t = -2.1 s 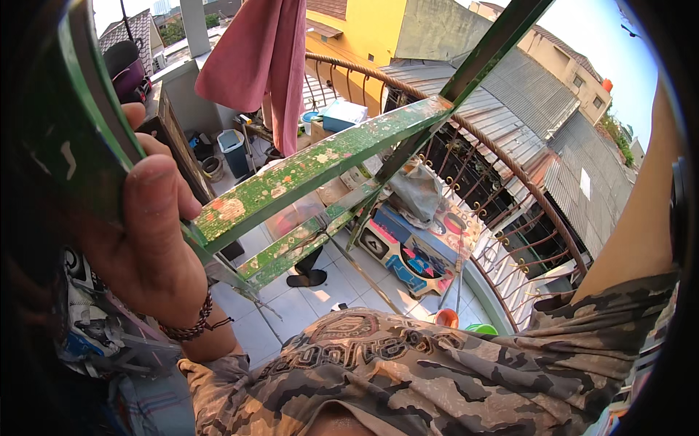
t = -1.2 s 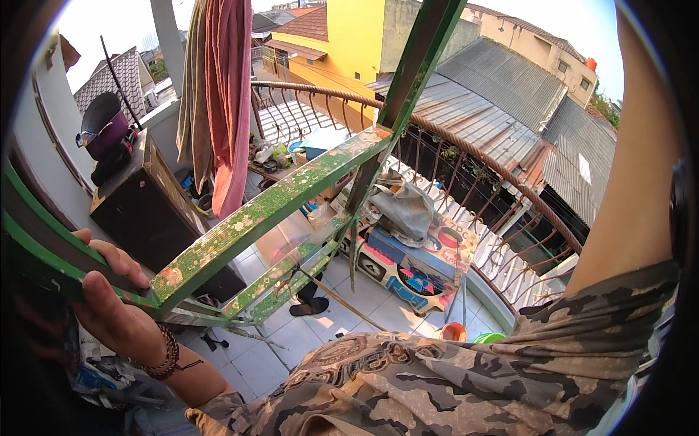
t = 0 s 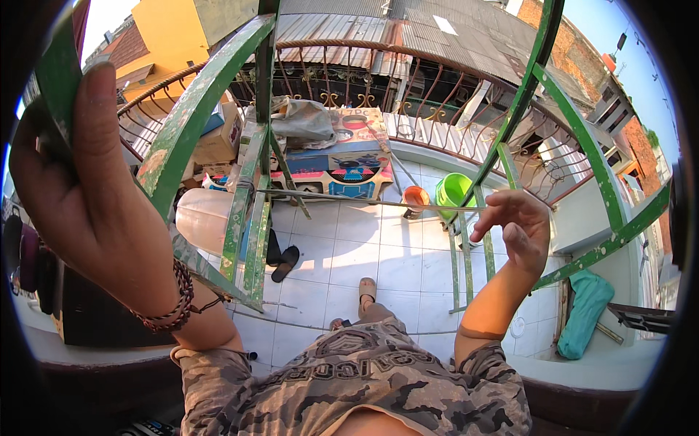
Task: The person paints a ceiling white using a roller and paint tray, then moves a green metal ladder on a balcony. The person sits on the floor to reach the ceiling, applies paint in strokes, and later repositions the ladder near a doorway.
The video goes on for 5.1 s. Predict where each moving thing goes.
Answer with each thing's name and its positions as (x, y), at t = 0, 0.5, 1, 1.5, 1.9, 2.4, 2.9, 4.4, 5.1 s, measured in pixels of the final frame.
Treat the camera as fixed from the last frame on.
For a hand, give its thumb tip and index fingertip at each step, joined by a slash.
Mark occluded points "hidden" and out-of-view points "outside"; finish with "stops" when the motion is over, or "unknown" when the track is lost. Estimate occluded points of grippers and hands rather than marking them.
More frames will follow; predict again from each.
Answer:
green paint-spattered metal ladder: (246, 191) (430, 219) (419, 226) (413, 252) (446, 262) (493, 235) (544, 200) (562, 188) (572, 160)
left hand: (86, 98)/(94, 66) (155, 196)/(165, 196) (232, 201)/(246, 225) (232, 202)/(238, 225) (257, 204)/(263, 229) (311, 203)/(317, 229) (399, 221)/(408, 231) (439, 263)/(443, 270) (458, 113)/(443, 90)
right hand: (517, 228)/(494, 192) (579, 254)/(573, 254) (539, 251)/(521, 252) (517, 267)/(506, 270) (532, 269)/(518, 267) (564, 275)/(542, 268) (582, 284)/(562, 275) (577, 330)/(565, 324) (581, 328)/(570, 322)

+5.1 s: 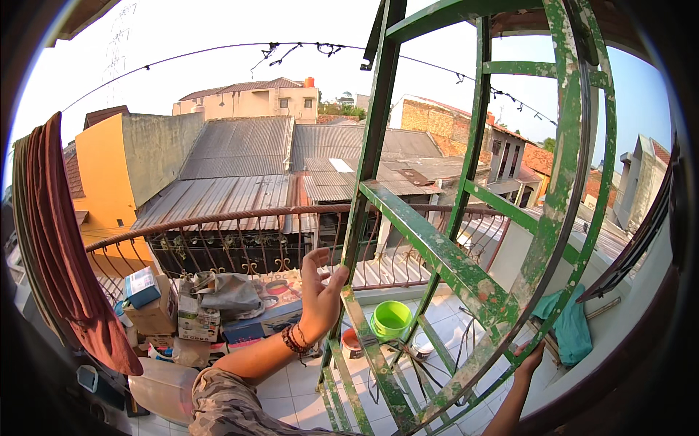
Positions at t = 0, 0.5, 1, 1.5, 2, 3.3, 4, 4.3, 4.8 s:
green paint-spattered metal ladder: (459, 240) (484, 261) (481, 284) (479, 294) (467, 276) (472, 288) (472, 280) (487, 306) (504, 302)
left hand: (345, 269)/(330, 254) (372, 65)/(371, 54) (355, 74)/(361, 51) (353, 94)/(357, 71) (340, 223)/(363, 226) (350, 224)/(366, 229) (349, 220)/(361, 229) (353, 220)/(365, 230) (379, 214)/(387, 219)
right hand: (541, 337)/(529, 342) (547, 344)/(533, 346) (553, 339)/(538, 339) (555, 334)/(540, 333) (558, 340)/(543, 337) (566, 341)/(549, 331) (555, 349)/(551, 339) (540, 364)/(543, 357) (539, 336)/(533, 325)

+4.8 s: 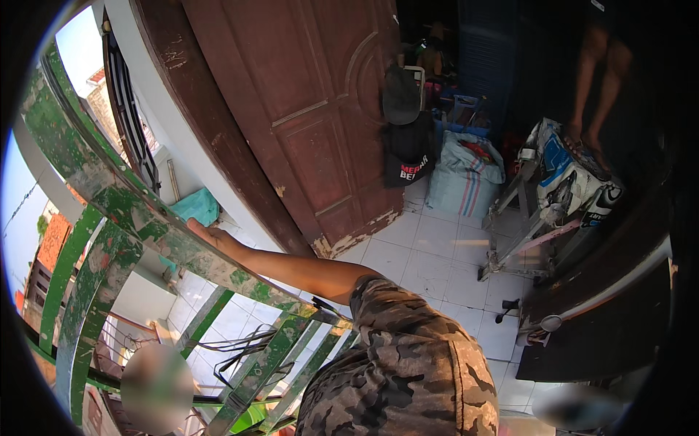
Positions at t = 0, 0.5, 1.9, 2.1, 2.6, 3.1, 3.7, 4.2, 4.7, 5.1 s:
green paint-spattered metal ladder: (164, 272) (197, 352) (169, 363) (146, 349) (98, 291) (80, 258) (80, 229) (89, 210) (127, 151) (126, 161)
left hand: outside (105, 423)/(108, 417) (110, 419)/(95, 370) (110, 413)/(93, 367) (129, 410)/(125, 391) (111, 379)/(114, 370) (85, 325)/(91, 317) (84, 316)/(94, 301) (102, 260)/(110, 252) (99, 247)/(110, 238)
right hand: (195, 218)/(185, 234) (173, 221)/(172, 240) (229, 275)/(199, 225) (226, 287)/(205, 221) (199, 233)/(185, 238) (179, 231)/(178, 231) (180, 226)/(186, 218) (180, 229)/(184, 226) (172, 239)/(192, 229) (174, 251)/(196, 243)

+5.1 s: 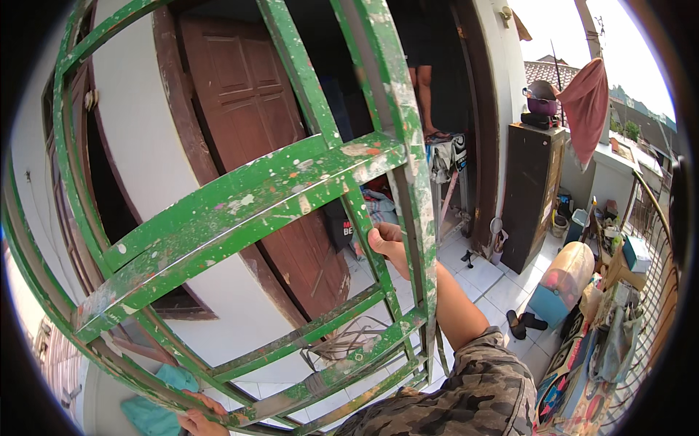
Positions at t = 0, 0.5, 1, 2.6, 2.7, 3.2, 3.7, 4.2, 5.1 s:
green paint-spattered metal ladder: (246, 218) (204, 268) (140, 314) (110, 302) (114, 303) (114, 295) (114, 296) (133, 338) (143, 335)
left hand: (182, 405)/(184, 391) (215, 402)/(213, 401) (180, 430)/(170, 426) (99, 384)/(110, 383) (99, 379)/(110, 378) (104, 371)/(114, 369) (104, 365)/(113, 363) (107, 364)/(114, 357) (118, 370)/(134, 373)
right hand: (365, 229)/(356, 238) (353, 228)/(344, 231) (267, 252)/(262, 256) (172, 305)/(182, 307) (174, 304)/(183, 305) (174, 305)/(180, 307) (172, 306)/(179, 309) (168, 306)/(176, 306) (184, 305)/(191, 315)

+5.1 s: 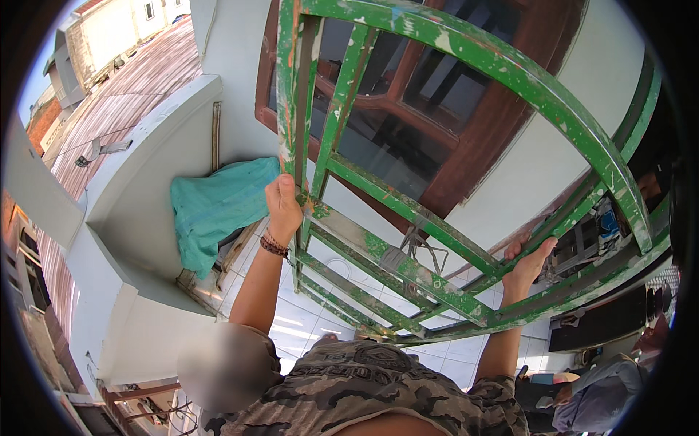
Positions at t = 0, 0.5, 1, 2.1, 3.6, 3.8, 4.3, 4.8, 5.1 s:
green paint-spattered metal ladder: (437, 191) (452, 148) (457, 145) (474, 109) (458, 103) (440, 91) (399, 210) stops
left hand: (284, 179)/(297, 193) (293, 174)/(305, 185) (295, 179)/(304, 172) (269, 199)/(283, 191) (290, 265)/(291, 267) (293, 272)/(292, 270) (317, 297)/(313, 299) (351, 311)/(346, 312) (359, 345)/(353, 344)
right hand: (553, 243)/(526, 240) (551, 240)/(524, 241) (548, 243)/(525, 232) (530, 253)/(520, 244) (515, 277)/(511, 267) (514, 283)/(506, 274) (467, 358)/(466, 366) (388, 406)/(384, 401) (368, 416)/(366, 409)

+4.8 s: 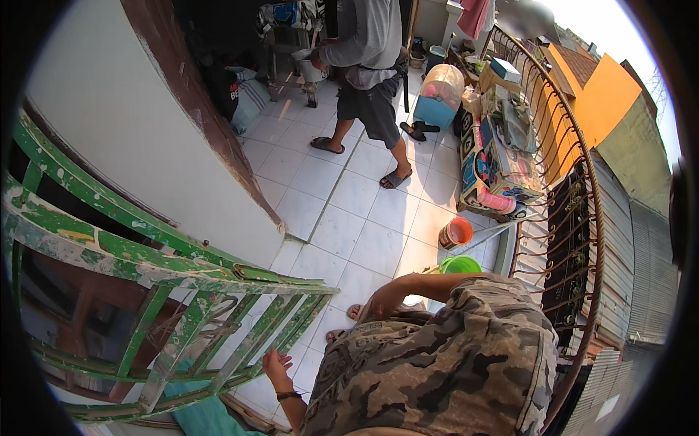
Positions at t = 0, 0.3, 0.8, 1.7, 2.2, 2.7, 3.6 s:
left hand: (273, 346)/(276, 349) (309, 342)/(311, 345) (335, 338)/(334, 340) (393, 285)/(387, 287) (372, 277)/(366, 282) (371, 259)/(365, 264) (358, 261)/(356, 267)
right hand: (384, 318)/(380, 320) (391, 343)/(384, 341) (413, 379)/(414, 374) (426, 368)/(430, 363) (432, 362)/(438, 357) (423, 338)/(428, 331) (442, 315)/(440, 311)

